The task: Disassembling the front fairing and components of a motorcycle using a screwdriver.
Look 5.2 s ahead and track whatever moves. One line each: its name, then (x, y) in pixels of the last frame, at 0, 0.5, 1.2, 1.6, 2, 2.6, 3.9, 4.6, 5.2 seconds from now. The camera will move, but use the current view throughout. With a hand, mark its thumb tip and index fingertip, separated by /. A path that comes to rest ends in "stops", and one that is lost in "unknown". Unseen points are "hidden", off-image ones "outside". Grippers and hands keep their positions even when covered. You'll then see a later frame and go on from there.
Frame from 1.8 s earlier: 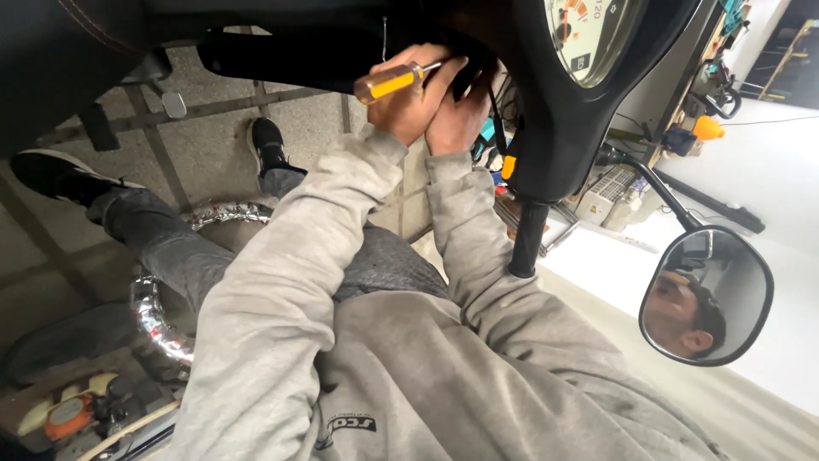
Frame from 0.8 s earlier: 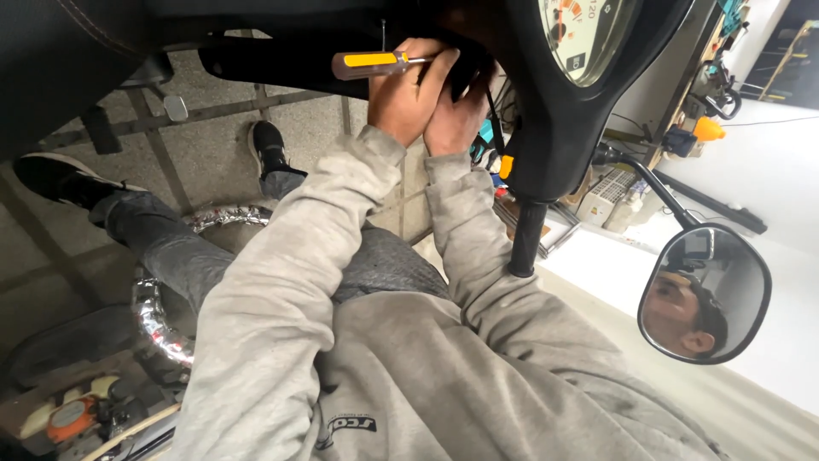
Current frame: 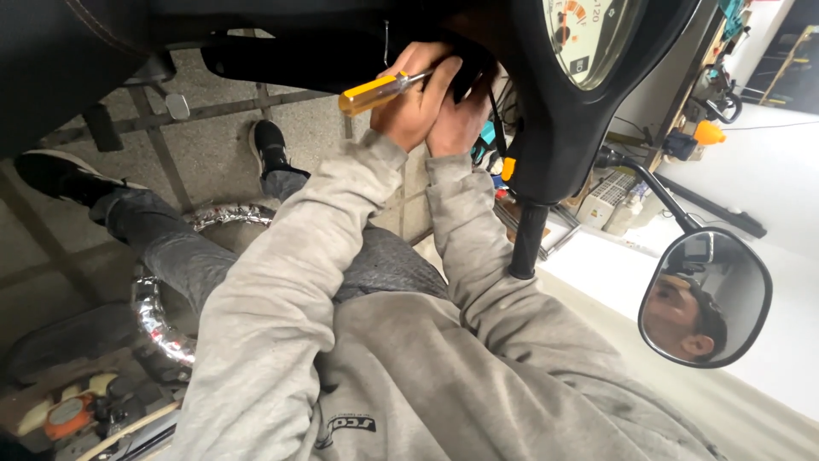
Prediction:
yellow-handled screwdriver: (392, 86) (406, 77) (390, 76) (379, 58) (378, 62) (351, 40) (385, 16) (405, 6) (406, 3)
left hand: (451, 65)/(452, 54) (453, 70)/(452, 54) (445, 66)/(444, 51) (434, 59)/(434, 36) (451, 56)/(441, 49) (432, 41)/(439, 42) (421, 41)/(435, 51) (433, 39)/(430, 44) (439, 52)/(429, 50)
right hand: (449, 73)/(492, 56) (447, 76)/(490, 55) (449, 72)/(493, 54) (446, 69)/(490, 49) (449, 69)/(494, 50) (447, 68)/(485, 49) (479, 85)/(484, 60) (475, 80)/(482, 57) (470, 83)/(475, 59)

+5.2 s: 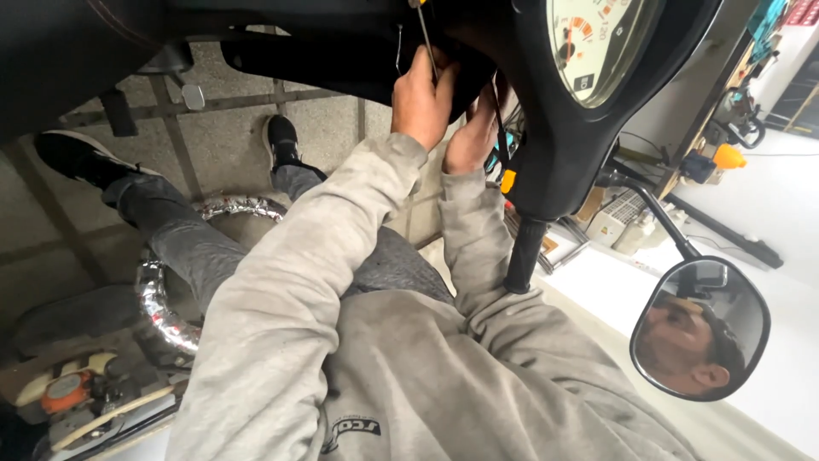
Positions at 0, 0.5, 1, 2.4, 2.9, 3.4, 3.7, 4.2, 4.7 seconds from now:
yellow-handled screwdriver: (421, 15) (419, 9) (416, 3) outside outside outside outside outside outside
left hand: (450, 65)/(441, 62) (447, 64)/(435, 52) (439, 62)/(428, 42) (431, 52)/(415, 36) (427, 53)/(417, 38) (423, 48)/(416, 38) (395, 34)/(394, 26) outside outside
right hand: (481, 97)/(488, 74) (478, 97)/(488, 72) (477, 96)/(484, 72) (460, 95)/(476, 78) (457, 97)/(475, 78) (459, 95)/(475, 76) (461, 99)/(474, 79) (456, 88)/(468, 68) (455, 94)/(465, 71)

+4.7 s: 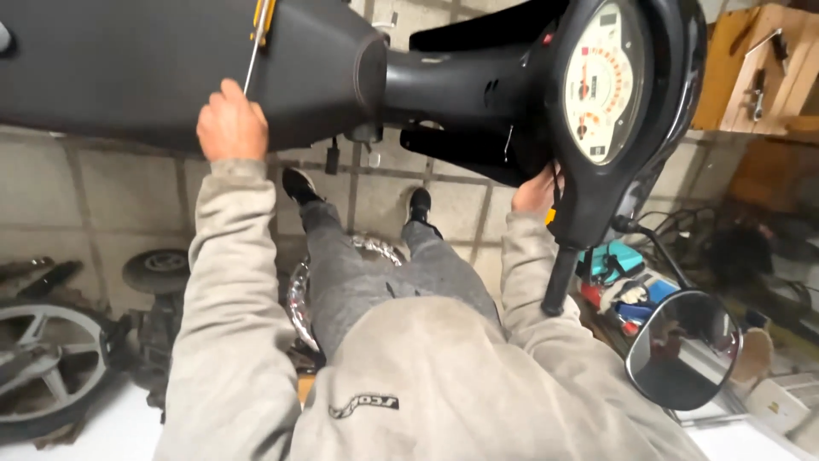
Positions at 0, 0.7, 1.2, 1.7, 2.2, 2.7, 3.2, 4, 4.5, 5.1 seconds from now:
yellow-handled screwdriver: (260, 31) (250, 48) stops
left hand: (242, 101)/(232, 101) (229, 120)/(224, 118) (239, 118)/(227, 115) (227, 120)/(218, 108) (218, 126)/(212, 109) (197, 114)/(185, 96) (219, 55)/(225, 50) (218, 54)/(223, 35) (496, 199)/(499, 178) (493, 177)/(489, 150)
right hand: (544, 169)/(554, 154) (544, 165)/(555, 152) (548, 164)/(556, 152) (541, 164)/(550, 153) (540, 165)/(549, 154) (539, 164)/(549, 153) (538, 169)/(547, 157) (537, 166)/(546, 154) (524, 168)/(532, 157) (530, 182)/(552, 157)

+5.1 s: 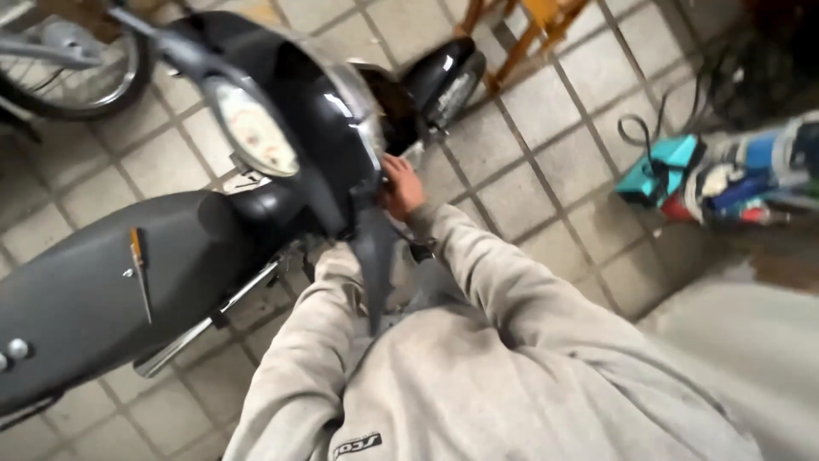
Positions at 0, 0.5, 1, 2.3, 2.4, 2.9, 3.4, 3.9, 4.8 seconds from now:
black front fairing panel: (390, 109) (390, 109) (383, 90) (389, 117) (390, 118) (389, 126) (388, 112) (393, 114) (398, 98)
left hand: (369, 204)/(351, 188) (383, 197)/(362, 187) (359, 175)/(337, 171) (379, 169)/(360, 185) (379, 170)/(360, 186) (392, 181)/(372, 202) (399, 158)/(375, 187) (399, 168)/(376, 193) (393, 177)/(384, 183)
right hand: (387, 187)/(379, 159) (387, 158)/(384, 132) (382, 119)/(400, 90) (399, 62)/(406, 80) (397, 62)/(404, 84) (390, 75)/(396, 87) (371, 57)/(373, 64) (380, 59)/(380, 71) (392, 36)/(397, 60)

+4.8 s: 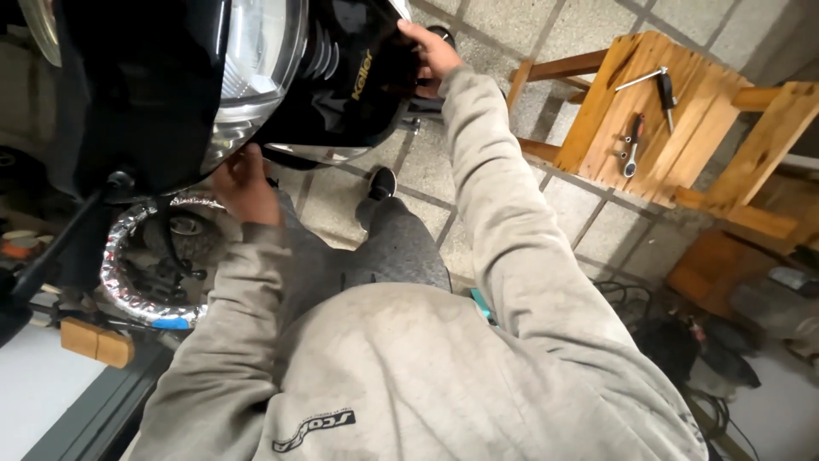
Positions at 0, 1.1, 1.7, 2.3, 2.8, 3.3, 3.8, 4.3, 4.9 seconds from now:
black front fairing panel: (356, 79) (386, 58) (439, 81) (458, 96) (458, 76) (469, 77) (476, 66) (483, 52) (489, 50)
left hand: (251, 148)/(237, 142) (316, 164)/(306, 146) (375, 192)/(372, 172) (396, 209)/(397, 194) (386, 189)/(386, 174) (407, 175)/(407, 156) (425, 110)/(421, 95) (407, 38)/(373, 24) outside
right hand: (404, 24)/(397, 44) (431, 15)/(423, 42) (461, 28)/(446, 34) (460, 60)/(439, 65) (489, 35)/(461, 31) (473, 49)/(445, 56) outside/(460, 29) (485, 4)/(450, 1) (490, 3)/outside

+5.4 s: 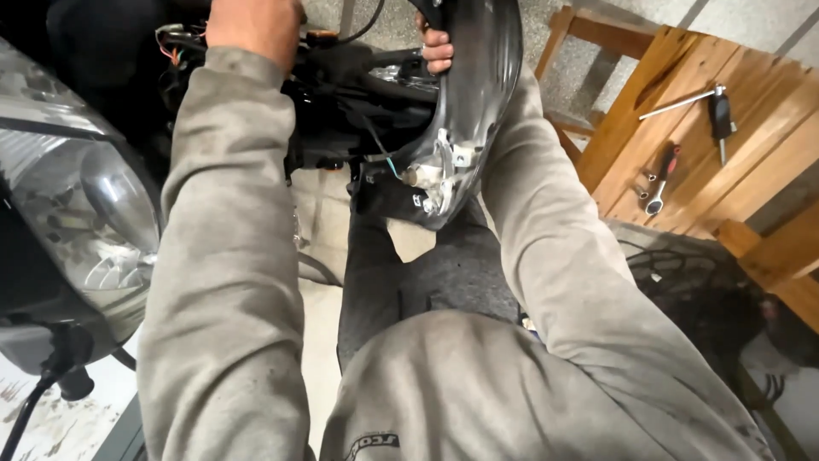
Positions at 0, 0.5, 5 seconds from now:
black front fairing panel: (479, 79) (482, 83) (405, 61)
right hand: (475, 16)/(422, 27) (472, 15)/(421, 27) (400, 29)/(379, 45)

